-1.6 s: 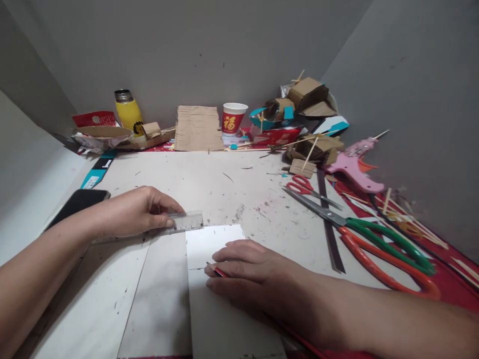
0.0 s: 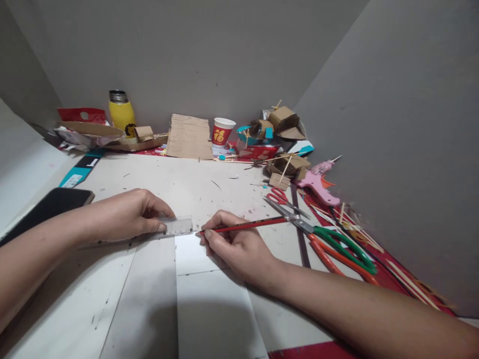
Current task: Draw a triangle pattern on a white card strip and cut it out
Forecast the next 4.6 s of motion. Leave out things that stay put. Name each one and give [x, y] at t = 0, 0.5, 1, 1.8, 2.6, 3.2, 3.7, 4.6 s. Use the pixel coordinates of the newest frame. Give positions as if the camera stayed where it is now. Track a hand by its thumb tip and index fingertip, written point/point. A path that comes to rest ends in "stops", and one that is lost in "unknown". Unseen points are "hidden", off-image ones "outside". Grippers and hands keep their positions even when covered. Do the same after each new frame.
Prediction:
clear plastic ruler: [165, 229] [165, 228] [164, 228] [165, 229] [166, 228] [172, 215] [176, 218] [177, 218]
left hand: [170, 232]/[176, 230] [167, 231]/[175, 231] [164, 229]/[171, 232] [163, 227]/[172, 230] [162, 227]/[174, 227] [168, 213]/[178, 207] [183, 230]/[180, 210] [184, 231]/[180, 211]

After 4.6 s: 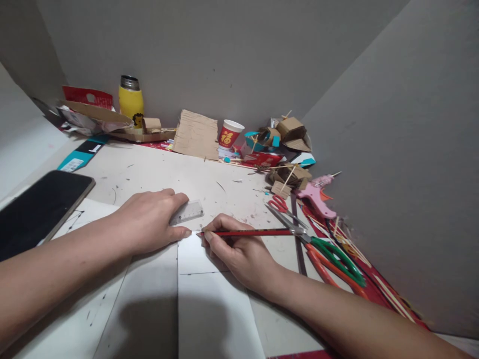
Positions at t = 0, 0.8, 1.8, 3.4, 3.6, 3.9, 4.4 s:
clear plastic ruler: [180, 214] [180, 215] [183, 210] hidden [204, 254] stops
red pencil: [251, 232] [252, 233] [353, 252] [320, 264] [319, 264] [318, 267] [317, 268]
left hand: [187, 228]/[183, 208] [188, 228]/[184, 207] [186, 215]/[184, 197] unknown
right hand: [208, 232]/[208, 243] [208, 233]/[208, 242] [264, 215]/[246, 216] [263, 223]/[259, 241] [263, 224]/[258, 240] [260, 227]/[257, 241] [261, 229]/[256, 243]

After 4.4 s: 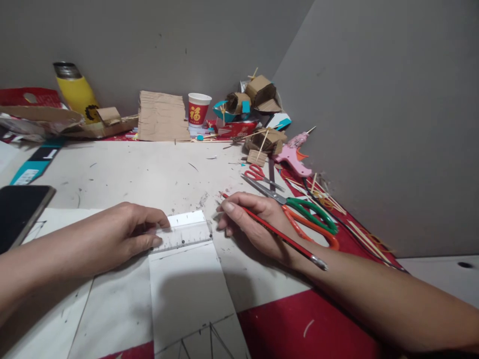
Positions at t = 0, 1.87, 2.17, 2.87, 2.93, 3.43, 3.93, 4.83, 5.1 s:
red pencil: [272, 230] [307, 265] [258, 259] [252, 262] [251, 263] [253, 262] [252, 259] [291, 270] [305, 298]
right hand: [221, 205]/[222, 218] [222, 238]/[203, 235] [200, 253]/[189, 255] [198, 254]/[196, 263] [197, 255]/[195, 263] [198, 253]/[197, 262] [197, 254]/[195, 263] [222, 235]/[211, 232] [248, 253]/[227, 247]

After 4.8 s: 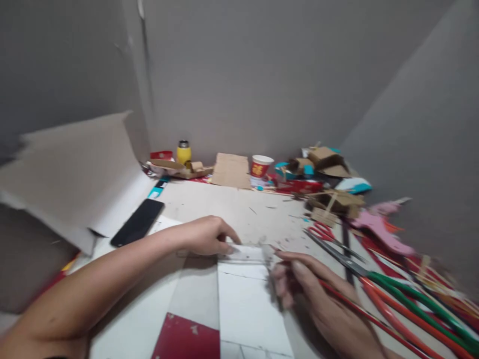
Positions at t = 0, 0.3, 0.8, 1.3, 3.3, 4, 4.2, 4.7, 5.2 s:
clear plastic ruler: [234, 254] [239, 251] [253, 263] [254, 261] [249, 259] stops
red pencil: [352, 305] [364, 326] [376, 297] [337, 281] [361, 279] [362, 285] [370, 305] [339, 305] [332, 304]
left hand: [231, 253]/[238, 248] [241, 258]/[239, 244] [244, 255]/[245, 255] [257, 260]/[248, 262] [246, 257]/[243, 261] [243, 256]/[241, 257] [241, 257]/[240, 259] [240, 257]/[240, 259] [239, 258]/[236, 264]
right hand: [286, 258]/[274, 258] [309, 270]/[290, 271] [330, 247]/[304, 246] [286, 250]/[278, 244] [312, 255]/[292, 249] [301, 261]/[287, 255] [285, 278]/[278, 272] [273, 279]/[267, 278] [273, 280]/[266, 280]

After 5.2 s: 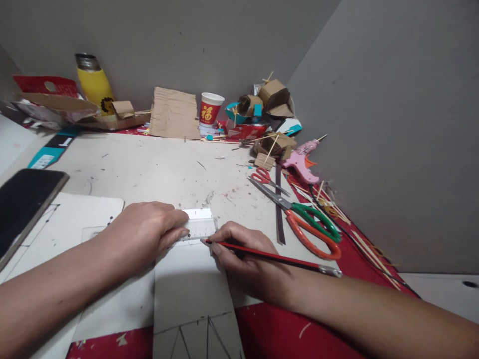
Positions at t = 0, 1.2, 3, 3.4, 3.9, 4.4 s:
clear plastic ruler: [190, 229] [191, 228] [186, 222] [167, 231] [157, 239] [158, 235]
red pencil: [269, 255] [270, 254] [279, 248] [282, 264] stops
left hand: [181, 230]/[179, 236] [182, 230]/[179, 238] [180, 222]/[183, 224] [159, 232]/[162, 231] [150, 236]/[159, 230] [151, 236]/[159, 229]
right hand: [217, 245]/[210, 248] [215, 244]/[210, 252] [219, 244]/[217, 244] [217, 253]/[212, 257] stops

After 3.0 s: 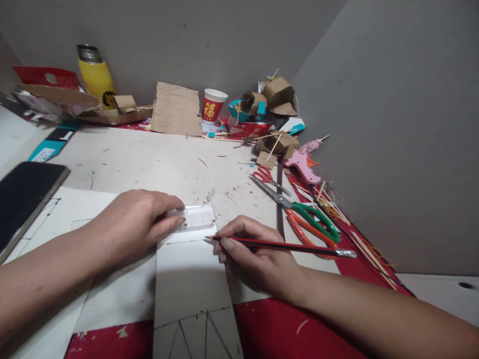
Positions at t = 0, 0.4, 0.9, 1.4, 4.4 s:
clear plastic ruler: [187, 218] [168, 227] [157, 234] [158, 231] [150, 236]
red pencil: [280, 245] [282, 261] [282, 263] [282, 262] [292, 315]
left hand: [180, 219]/[183, 220] [160, 228]/[163, 227] [151, 232]/[160, 226] [152, 231]/[160, 225] [142, 237]/[162, 229]
right hand: [220, 241]/[217, 240] [218, 250]/[213, 254] [217, 252]/[211, 253] [217, 252]/[212, 255] [237, 304]/[238, 304]

